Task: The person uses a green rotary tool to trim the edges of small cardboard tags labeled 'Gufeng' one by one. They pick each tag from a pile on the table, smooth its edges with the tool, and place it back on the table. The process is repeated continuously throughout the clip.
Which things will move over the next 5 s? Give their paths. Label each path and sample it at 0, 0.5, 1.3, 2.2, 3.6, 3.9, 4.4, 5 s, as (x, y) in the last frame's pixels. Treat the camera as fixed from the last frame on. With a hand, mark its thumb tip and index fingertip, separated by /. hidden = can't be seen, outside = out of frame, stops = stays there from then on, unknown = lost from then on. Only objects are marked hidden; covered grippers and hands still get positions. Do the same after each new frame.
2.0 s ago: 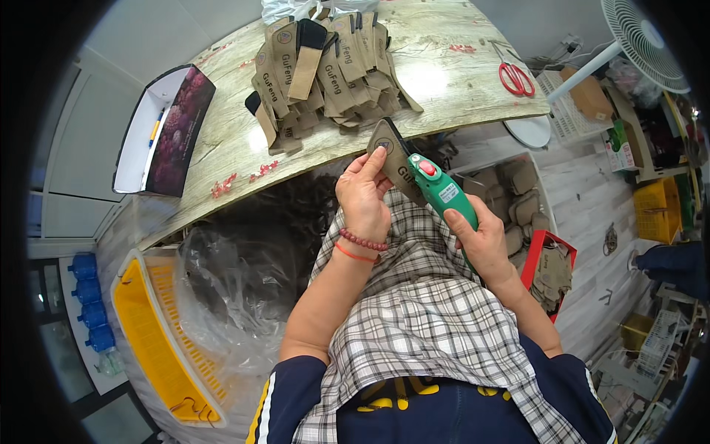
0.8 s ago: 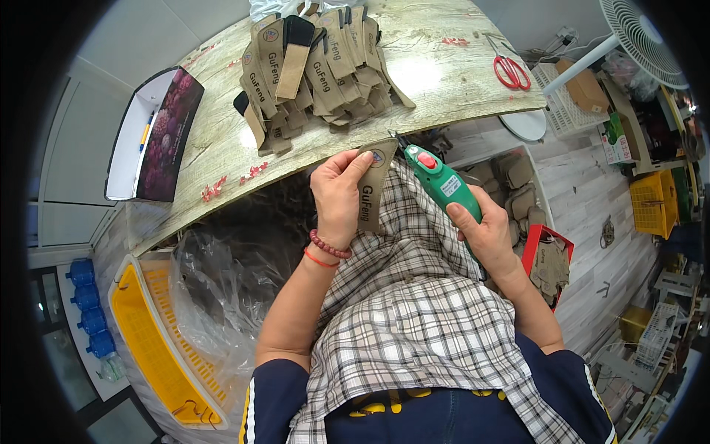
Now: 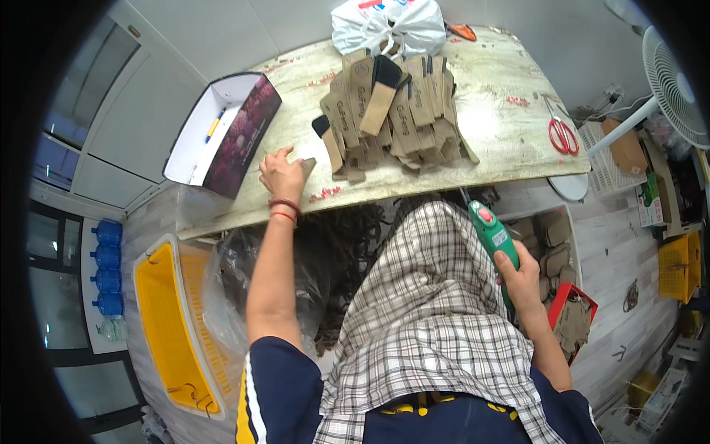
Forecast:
green electric cutter: (493, 233) (489, 229) (496, 228) (502, 222) (497, 223) (497, 222) (507, 211) (509, 215)
tan GuFeng tag: (305, 170) (302, 185) stops
tan GuFeng tag: (359, 89) (369, 73) (458, 189) (467, 225) (292, 185) stops
tan GuFeng tag: hidden hidden (358, 83) (358, 83) (358, 83) (366, 58) (464, 168) (475, 191)
left hand: (296, 160)/(290, 149) (364, 82)/(353, 79) (442, 168)/(441, 168) (457, 198)/(458, 198) (345, 77)/(333, 77) (361, 55)/(355, 54) (449, 149)/(440, 148) (469, 179)/(462, 180)
right hand: (497, 253)/(498, 246) (491, 250)/(494, 243) (499, 249)/(501, 242) (502, 242)/(505, 234) (499, 242)/(502, 237) (498, 243)/(502, 235) (507, 235)/(513, 224) (509, 237)/(512, 230)

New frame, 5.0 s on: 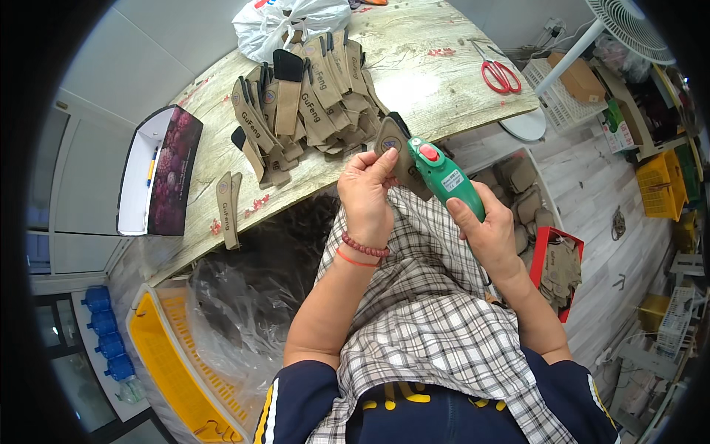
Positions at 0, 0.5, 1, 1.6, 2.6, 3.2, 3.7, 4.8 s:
tan GuFeng tag: (402, 161) (395, 187) (360, 185) (230, 206) (220, 209) (220, 209) (220, 209) hidden
tan GuFeng tag: (251, 117) (251, 117) (251, 117) (251, 117) (373, 143) (403, 157) (392, 182) (220, 207)
left hand: (391, 150)/(384, 153) (382, 161)/(378, 158) (359, 155)/(359, 151) (214, 180)/(208, 180) (348, 121)/(352, 121) (387, 146)/(392, 143) (383, 152)/(387, 149) (212, 179)/(209, 178)

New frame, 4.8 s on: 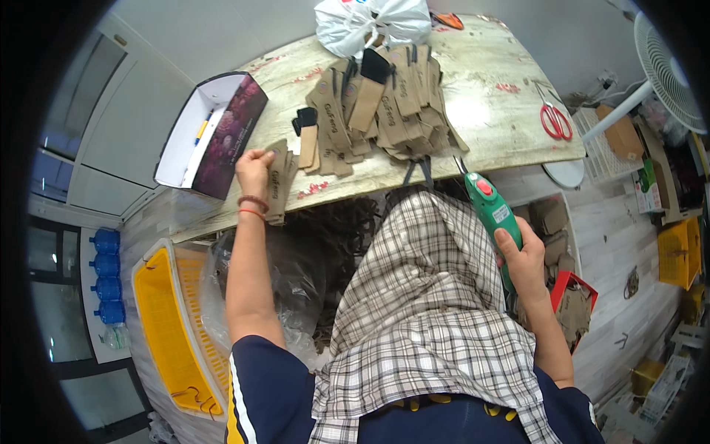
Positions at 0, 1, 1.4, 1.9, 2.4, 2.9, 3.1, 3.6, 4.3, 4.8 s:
green electric cutter: (493, 209) (494, 200) (504, 206) (509, 202) (507, 209) (496, 211) (493, 211) (487, 212) (493, 198) (503, 203)
tan GuFeng tag: (277, 178) (305, 170) (305, 170) (305, 170) (305, 170) (305, 170) hidden hidden hidden hidden
tan GuFeng tag: (330, 111) (443, 154) (471, 171) (471, 199) (438, 185) (366, 161) (279, 175) (285, 172) stops
tan GuFeng tag: hidden (338, 111) (338, 111) (338, 111) (338, 111) (338, 111) (338, 111) (343, 88) (432, 145) (469, 164)
left hand: (275, 149)/(272, 148) (422, 129)/(426, 129) (456, 152)/(460, 150) (462, 170)/(466, 170) (445, 157)/(449, 159) (365, 142)/(366, 142) (281, 148)/(278, 145) (344, 99)/(325, 93) (409, 120)/(403, 119) (450, 148)/(451, 149)

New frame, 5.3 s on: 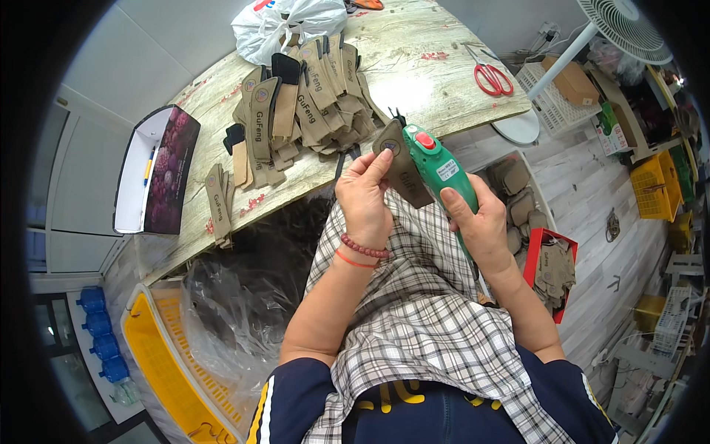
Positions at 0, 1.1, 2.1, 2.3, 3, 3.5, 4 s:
green electric cutter: (440, 168) (417, 186) (422, 181) (423, 174) (436, 171) (443, 170) (441, 175)
tan GuFeng tag: (404, 169) (330, 168) (215, 199) stops
tan GuFeng tag: (262, 120) (262, 120) (268, 103) (339, 132) (395, 148) (401, 173) (366, 172)
left hand: (385, 152)/(381, 150) (320, 148)/(323, 148) (268, 102)/(262, 101) (317, 112)/(317, 111) (380, 137)/(383, 135) (385, 153)/(384, 151) (362, 141)/(364, 138)
right hand: (443, 191)/(448, 185) (427, 210)/(434, 194) (427, 203)/(432, 192) (428, 197)/(435, 187) (438, 193)/(444, 188) (446, 191)/(450, 187) (447, 198)/(451, 188)

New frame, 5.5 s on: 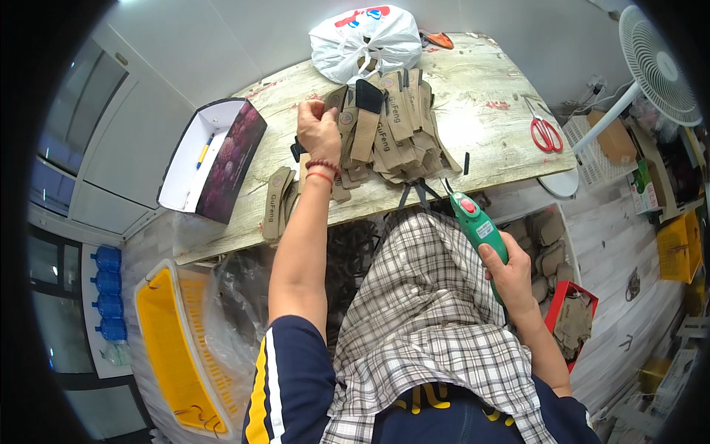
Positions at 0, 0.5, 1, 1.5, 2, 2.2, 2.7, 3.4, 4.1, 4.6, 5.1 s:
green electric cutter: (478, 225) (490, 219) (496, 215) (502, 214) (501, 221) (498, 224) (488, 227) (480, 225) (494, 219) (500, 211) (503, 216)
tan GuFeng tag: (336, 109) (447, 178) (465, 186) (467, 211) (441, 206) (427, 205) (276, 197) (282, 195) stops
tan GuFeng tag: hidden (338, 136) (338, 136) (338, 136) (338, 136) (338, 136) (338, 136) (336, 122) (455, 179) (469, 201) (450, 208)
left hand: (333, 109)/(323, 104) (427, 158)/(432, 156) (451, 175)/(456, 174) (454, 191)/(456, 188) (438, 183)/(442, 178) (431, 181)/(434, 178) (273, 170)/(271, 168) (332, 127)/(328, 128) (443, 166)/(448, 167) (461, 188)/(463, 186) (446, 187)/(448, 183)
right hand: (482, 246)/(486, 238) (490, 239)/(492, 232) (497, 235)/(499, 230) (502, 236)/(504, 229) (502, 243)/(506, 233) (500, 247)/(505, 234) (490, 246)/(492, 237) (480, 246)/(484, 237) (494, 238)/(497, 233) (500, 232)/(502, 227) (504, 237)/(506, 231)

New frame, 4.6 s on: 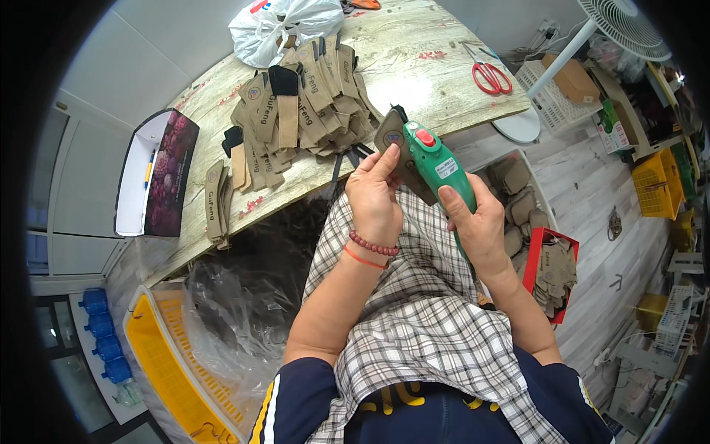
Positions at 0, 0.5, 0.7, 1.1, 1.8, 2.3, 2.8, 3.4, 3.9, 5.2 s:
green electric cutter: (439, 165) (445, 170) (443, 172) (429, 184) (415, 192) (424, 189) (429, 174) (442, 172) (450, 170) (445, 184)
tan GuFeng tag: (404, 161) (383, 172) (374, 173) (338, 165) (252, 186) (210, 199) stops
tan GuFeng tag with black patch: (287, 109) (287, 109) (287, 109) (287, 109) (287, 109) (280, 83) (370, 136) (401, 148) (405, 173) (362, 170)
left hand: (391, 148)/(393, 146) (373, 150)/(375, 145) (369, 150)/(373, 144) (337, 150)/(340, 149) (221, 157)/(211, 155) (273, 93)/(264, 89) (349, 126)/(345, 123) (387, 139)/(384, 140) (389, 155)/(388, 155) (362, 148)/(363, 142)
right hand: (442, 189)/(446, 183) (448, 195)/(453, 186) (449, 197)/(453, 189) (435, 210)/(442, 192) (422, 214)/(429, 204) (429, 212)/(435, 202) (431, 195)/(437, 191) (445, 192)/(448, 192) (453, 193)/(455, 189) (451, 208)/(457, 196)

